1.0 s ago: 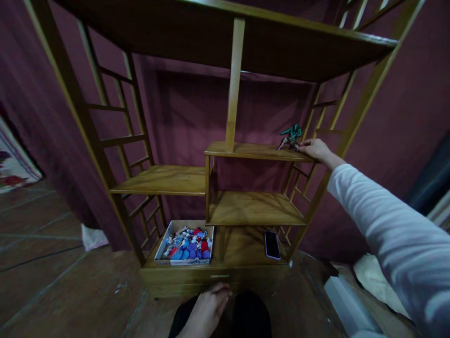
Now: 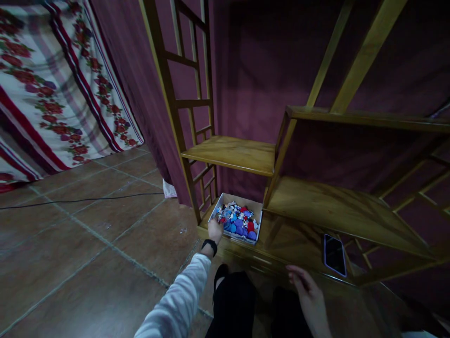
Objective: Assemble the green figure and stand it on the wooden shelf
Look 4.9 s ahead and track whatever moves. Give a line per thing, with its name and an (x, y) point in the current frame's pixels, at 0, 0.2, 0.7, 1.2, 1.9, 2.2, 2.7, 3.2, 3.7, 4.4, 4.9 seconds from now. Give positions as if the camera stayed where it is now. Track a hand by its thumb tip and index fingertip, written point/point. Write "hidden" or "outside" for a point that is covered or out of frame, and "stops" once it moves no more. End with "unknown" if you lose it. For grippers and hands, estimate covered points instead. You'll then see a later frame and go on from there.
small silver-white figurine: hidden hidden (220, 212) (223, 207) (258, 247) (268, 247) (270, 253) (269, 253) (266, 255) stops
right hand: (294, 276)/(289, 269) (281, 272)/(277, 267) (274, 269)/(270, 266) (268, 263)/(264, 261) (268, 263)/(263, 259) (277, 265)/(272, 259) (278, 270)/(274, 263) (279, 269)/(273, 263) (278, 272)/(272, 264) (276, 276)/(270, 266) (275, 275)/(271, 264)

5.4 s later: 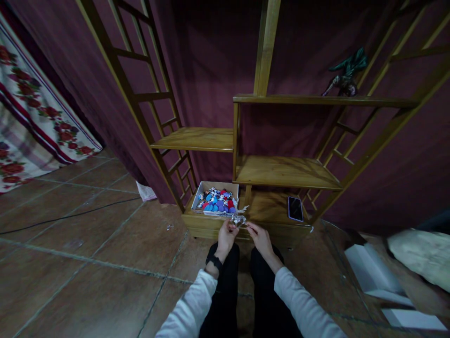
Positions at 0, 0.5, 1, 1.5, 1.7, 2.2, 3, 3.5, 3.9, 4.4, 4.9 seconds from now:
small silver-white figurine: (239, 219) (239, 218) (239, 219) (240, 218) (241, 219) (237, 218) (244, 195) (243, 188) (237, 190) (232, 193) (229, 193)
left hand: (239, 230)/(234, 220) (239, 230)/(233, 220) (239, 229)/(234, 220) (239, 230)/(234, 221) (239, 230)/(234, 221) (237, 227)/(229, 220) (244, 212)/(242, 207) (240, 209)/(239, 201) (235, 204)/(234, 201) (236, 204)/(236, 202) (234, 203)/(233, 199)
right hand: (248, 229)/(245, 224) (249, 228)/(246, 223) (250, 228)/(246, 223) (250, 228)/(246, 224) (250, 228)/(246, 224) (248, 232)/(244, 227) (258, 208)/(253, 203) (251, 203)/(248, 197) (251, 209)/(246, 206) (242, 219)/(236, 210) (242, 217)/(237, 209)

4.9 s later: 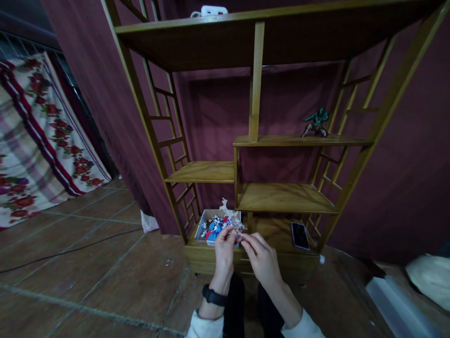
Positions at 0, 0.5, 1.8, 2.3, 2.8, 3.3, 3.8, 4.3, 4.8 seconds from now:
small silver-white figurine: (233, 221) (239, 216) (238, 215) (232, 224) (237, 222) (245, 227) (252, 242) (256, 248) (255, 249)
left hand: (237, 230)/(236, 226) (240, 231)/(238, 227) (236, 229)/(235, 226) (234, 232)/(233, 230) (236, 237)/(235, 234) (241, 243)/(242, 237) (245, 258)/(247, 252) (247, 263)/(250, 256) (246, 264)/(248, 260)
right hand: (245, 244)/(240, 236) (257, 231)/(251, 227) (251, 232)/(246, 230) (244, 246)/(238, 241) (252, 243)/(246, 239) (256, 245)/(252, 242) (259, 257)/(256, 255) (261, 260)/(258, 258) (260, 260)/(257, 259)

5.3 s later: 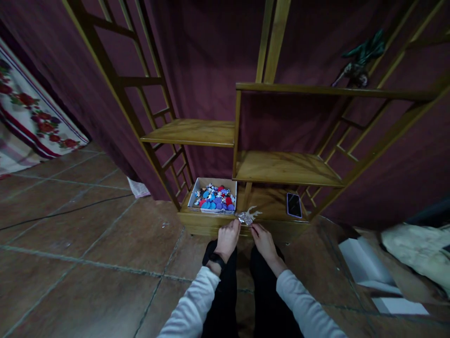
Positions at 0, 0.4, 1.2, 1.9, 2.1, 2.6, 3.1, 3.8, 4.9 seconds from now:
small silver-white figurine: (247, 218) (247, 216) (245, 216) (244, 216) (243, 215) (242, 215) (240, 216) (239, 219) (242, 205)
left hand: (239, 227)/(238, 228) (241, 228)/(242, 223) (239, 227)/(240, 224) (240, 226)/(240, 225) (240, 226)/(239, 225) (239, 225)/(239, 223) (238, 225)/(239, 222) (240, 227)/(243, 224) (236, 225)/(236, 216)
right hand: (253, 230)/(248, 227) (253, 230)/(249, 227) (253, 230)/(249, 227) (253, 229)/(249, 226) (252, 230)/(248, 226) (250, 232)/(247, 228) (245, 236)/(242, 232) (241, 238)/(238, 232) (252, 221)/(246, 216)

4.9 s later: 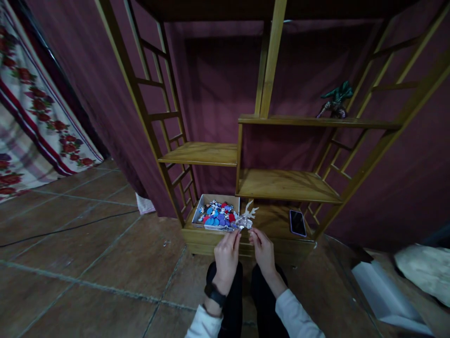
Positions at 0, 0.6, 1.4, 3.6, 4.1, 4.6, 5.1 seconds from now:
small silver-white figurine: (245, 220) (260, 219) (261, 222) (241, 219) (244, 215) (247, 215) (249, 213)
left hand: (239, 239)/(239, 230) (248, 240)/(254, 228) (250, 240)/(254, 232) (246, 229)/(245, 229) (243, 227)/(241, 224) (244, 228)/(242, 224) (245, 229)/(245, 225)
right hand: (255, 235)/(249, 231) (260, 230)/(257, 226) (263, 236)/(261, 232) (247, 245)/(242, 240) (258, 236)/(252, 231) (261, 233)/(256, 226) (261, 228)/(257, 226)

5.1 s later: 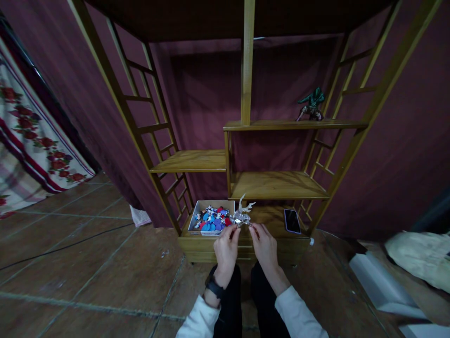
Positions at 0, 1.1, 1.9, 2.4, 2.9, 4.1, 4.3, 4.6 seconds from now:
small silver-white figurine: (241, 216) (241, 215) (242, 235) (246, 236) (246, 237) (241, 238) stops
left hand: (238, 232)/(238, 227) (237, 231)/(237, 227) (238, 246)/(239, 245) (237, 251)/(239, 249) (236, 252)/(239, 248) (238, 248)/(237, 247) stops
right hand: (253, 229)/(250, 227) (252, 229)/(248, 227) (251, 246)/(248, 246) (252, 250)/(248, 249) stops

